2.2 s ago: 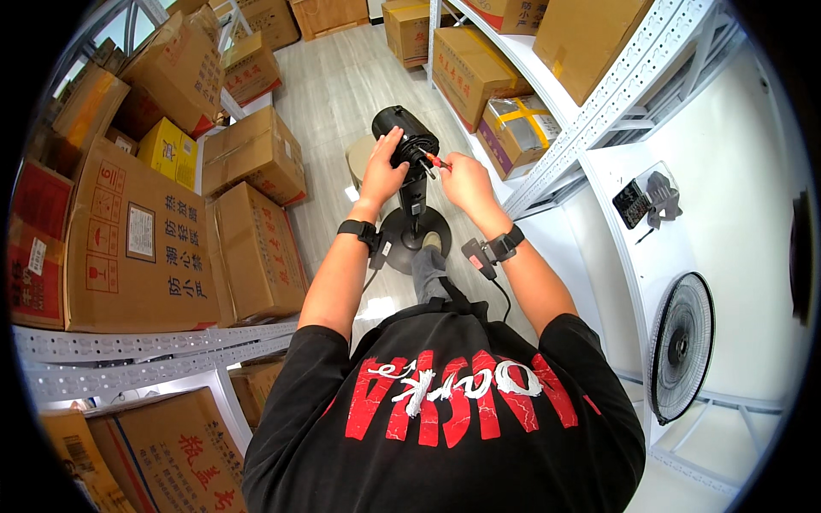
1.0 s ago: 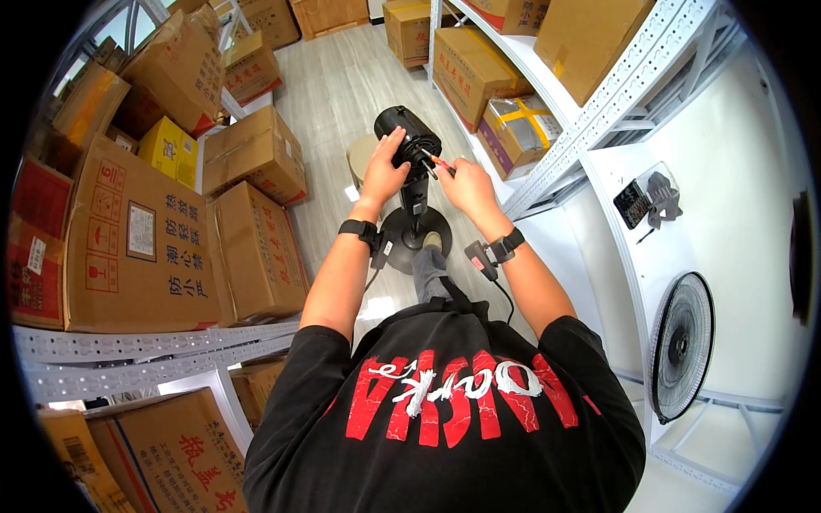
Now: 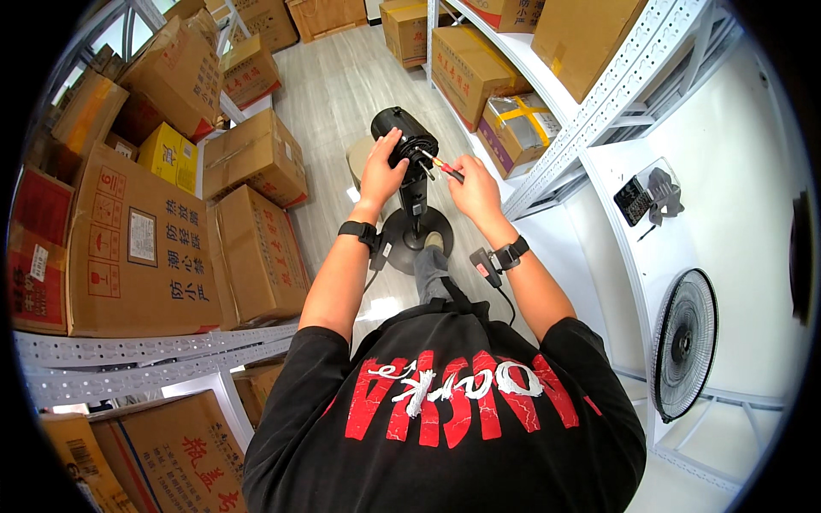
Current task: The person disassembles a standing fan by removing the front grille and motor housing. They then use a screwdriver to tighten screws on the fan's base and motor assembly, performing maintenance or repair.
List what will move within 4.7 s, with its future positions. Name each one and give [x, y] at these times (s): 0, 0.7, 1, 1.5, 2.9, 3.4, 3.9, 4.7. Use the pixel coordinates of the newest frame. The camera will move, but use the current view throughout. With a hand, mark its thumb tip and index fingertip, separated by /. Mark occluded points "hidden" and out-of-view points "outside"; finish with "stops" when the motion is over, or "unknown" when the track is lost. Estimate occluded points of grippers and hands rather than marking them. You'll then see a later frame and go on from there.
red and black screwdriver: [445, 167] [481, 179] [539, 205] [641, 283] [603, 223] [481, 184] [455, 171] [448, 155]
small screw: [417, 147] [450, 151] [513, 174] [591, 186] hidden hidden hidden hidden
left hand: [406, 161]/[400, 132] [452, 160]/[455, 140] [510, 179]/[514, 171] [600, 200]/[599, 193] [509, 214]/[508, 208] [378, 214]/[372, 203] [415, 142]/[407, 118] [410, 121]/[398, 107]
right hand: [452, 180]/[458, 169] [487, 194]/[496, 182] [543, 220]/[552, 211] [639, 292]/[645, 289] [613, 235]/[610, 221] [491, 197]/[488, 186] [463, 180]/[462, 171] [453, 163]/[453, 156]

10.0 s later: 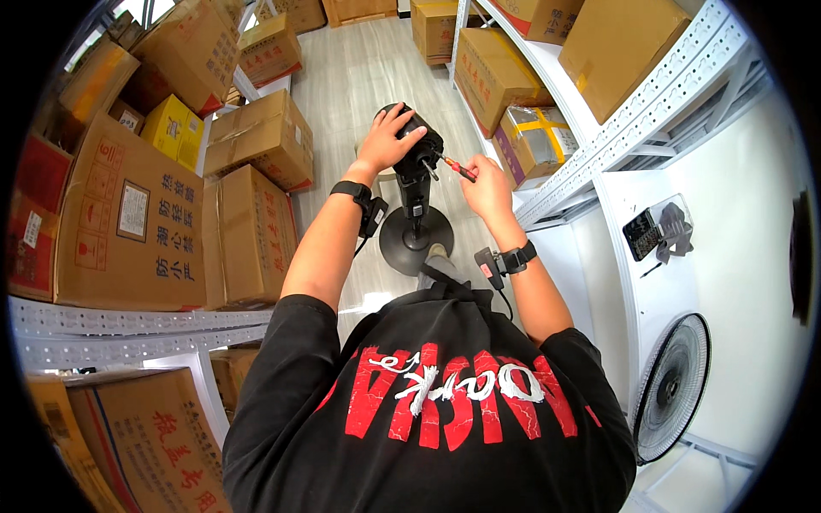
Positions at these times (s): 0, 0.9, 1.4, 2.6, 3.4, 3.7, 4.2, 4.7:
red and black screwdriver: [455, 165] [455, 168] [453, 167] [458, 173] [457, 172] [461, 173] [487, 175] [627, 225]
small screw: hidden hidden hidden hidden hidden [443, 159] [462, 150] [621, 194]
right hand: [462, 176]/[470, 169] [462, 175]/[469, 176] [461, 178]/[469, 172] [464, 185]/[467, 180] [465, 182]/[466, 173] [470, 185]/[470, 176] [493, 187]/[494, 177] [628, 239]/[632, 233]

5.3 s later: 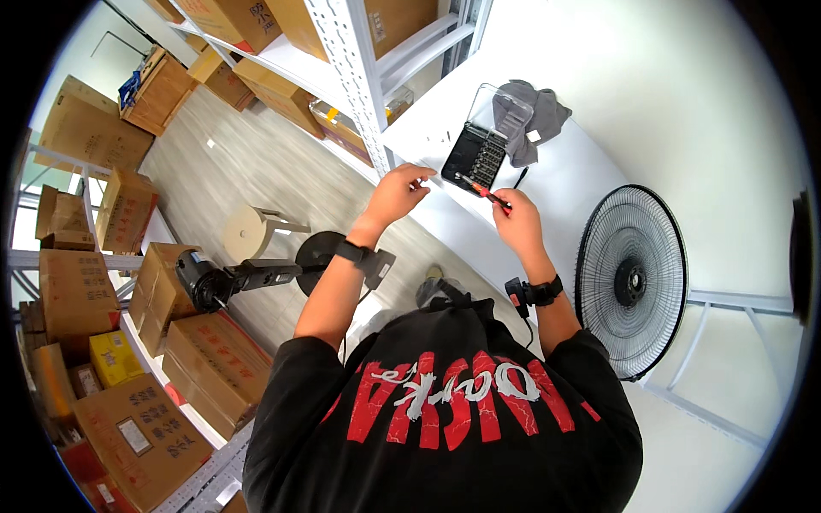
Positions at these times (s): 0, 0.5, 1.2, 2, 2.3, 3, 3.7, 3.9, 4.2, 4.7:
red and black screwdriver: [482, 191] [479, 191] [461, 186] [274, 336] [260, 330] [210, 316] [202, 300] stops
left hand: [428, 192]/[434, 174] [449, 182]/[451, 175] [381, 187]/[381, 184] [246, 347]/[255, 349] [199, 324]/[189, 312] [186, 263]/[177, 252] [185, 260]/[175, 253] unknown
right hand: [496, 204]/[497, 195] [493, 202]/[493, 193] [477, 195]/[472, 181] [287, 340]/[286, 329] [272, 338]/[270, 327] [223, 322]/[217, 310] [213, 305]/[208, 294] stops

